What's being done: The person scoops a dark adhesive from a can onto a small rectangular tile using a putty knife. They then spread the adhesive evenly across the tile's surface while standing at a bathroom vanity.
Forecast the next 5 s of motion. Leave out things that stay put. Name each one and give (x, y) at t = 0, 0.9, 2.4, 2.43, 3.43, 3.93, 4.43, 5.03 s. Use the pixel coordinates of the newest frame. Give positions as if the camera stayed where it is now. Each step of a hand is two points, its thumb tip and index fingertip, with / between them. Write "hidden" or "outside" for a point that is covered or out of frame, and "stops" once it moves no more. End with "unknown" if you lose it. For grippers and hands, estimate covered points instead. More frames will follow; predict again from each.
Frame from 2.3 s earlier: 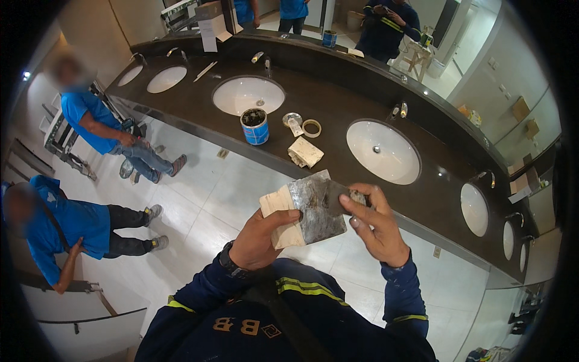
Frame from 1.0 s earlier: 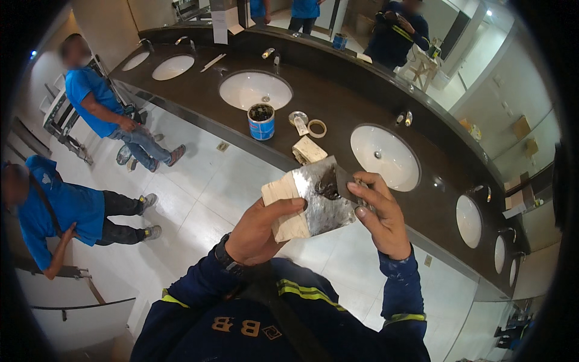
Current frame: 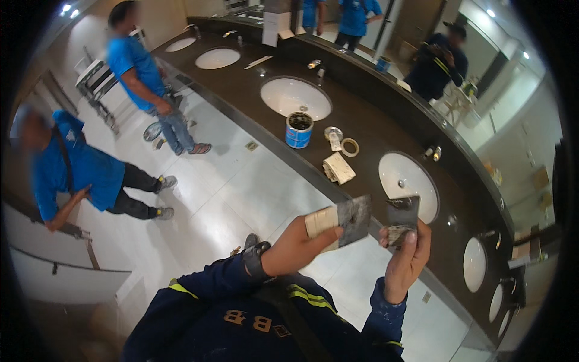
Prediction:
wide metal scraper with taped handle: (340, 224) (329, 219) (261, 146) (253, 143) (179, 96) (215, 65) (246, 50) (252, 53)
small metal putty knife: (402, 220) (403, 221) (302, 138) (297, 138) (248, 82) (259, 62) (260, 55) (269, 52)
left hand: (340, 235)/(345, 223) (326, 219)/(325, 203) (250, 142)/(269, 136) (243, 141)/(263, 134) (170, 95)/(180, 92) (211, 64)/(214, 65) (241, 49)/(246, 48) (248, 51)/(252, 51)
right hand: (410, 231)/(404, 215) (404, 250)/(396, 223) (296, 169)/(299, 136) (292, 167)/(292, 135) (246, 90)/(251, 80) (257, 68)/(261, 61) (259, 60)/(263, 54) (268, 56)/(271, 52)

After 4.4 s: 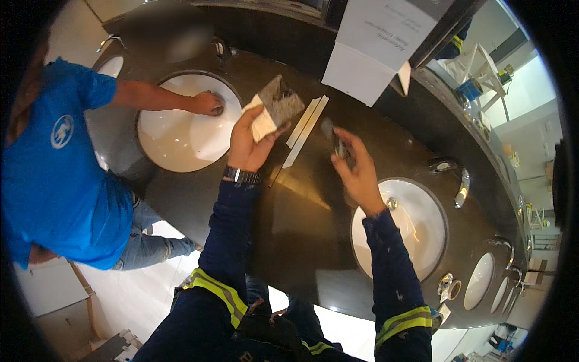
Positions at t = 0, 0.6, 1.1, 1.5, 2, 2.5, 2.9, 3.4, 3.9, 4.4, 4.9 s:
wide metal scraper with taped handle: (272, 108) (279, 97) (275, 112) (273, 104) (271, 98) (270, 98) (269, 98) (270, 98) (271, 99) (278, 107) (272, 96)
small metal putty knife: (333, 138) (323, 90) (319, 109) (327, 112) (330, 113) (328, 112) (329, 114) (320, 121) (316, 126) (320, 108) (341, 117)
left hand: (257, 108)/(268, 97) (269, 92)/(276, 88) (268, 104)/(275, 104) (266, 102)/(271, 100) (259, 92)/(267, 89) (259, 92)/(267, 89) (257, 92)/(266, 90) (259, 92)/(267, 89) (259, 92)/(268, 91) (270, 99)/(277, 98) (257, 93)/(265, 90)
right hand: (337, 156)/(340, 133) (327, 104)/(328, 88) (335, 122)/(321, 105) (342, 124)/(329, 109) (341, 124)/(333, 107) (341, 124)/(331, 110) (344, 126)/(336, 112) (335, 133)/(325, 118) (331, 138)/(321, 124) (324, 130)/(322, 108) (340, 123)/(339, 110)

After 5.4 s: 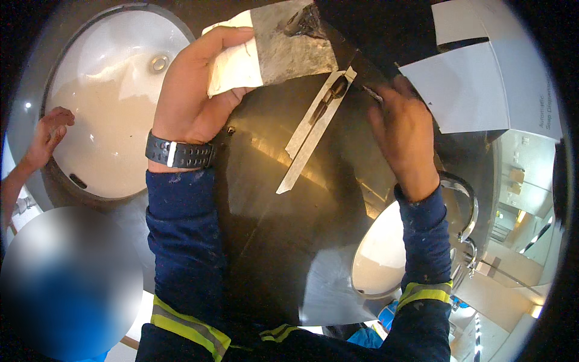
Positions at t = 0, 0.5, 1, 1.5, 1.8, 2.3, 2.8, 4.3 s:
wide metal scraper with taped handle: (270, 47) (276, 50) (266, 51) (284, 54) (280, 49) (281, 50) (270, 37) (278, 47)
small metal putty knife: (369, 91) (374, 89) (366, 68) (346, 78) (354, 56) (344, 60) (384, 102) (352, 96)
left hand: (232, 33)/(255, 27) (251, 36)/(266, 35) (243, 38)/(259, 38) (264, 46)/(277, 42) (258, 36)/(277, 33) (260, 47)/(275, 38) (235, 27)/(266, 16) (234, 15)/(274, 2)
right hand: (375, 105)/(374, 89) (371, 101)/(371, 81) (369, 91)/(367, 71) (340, 95)/(347, 72) (357, 84)/(355, 61) (345, 91)/(342, 61) (381, 110)/(380, 100) (365, 108)/(361, 89)

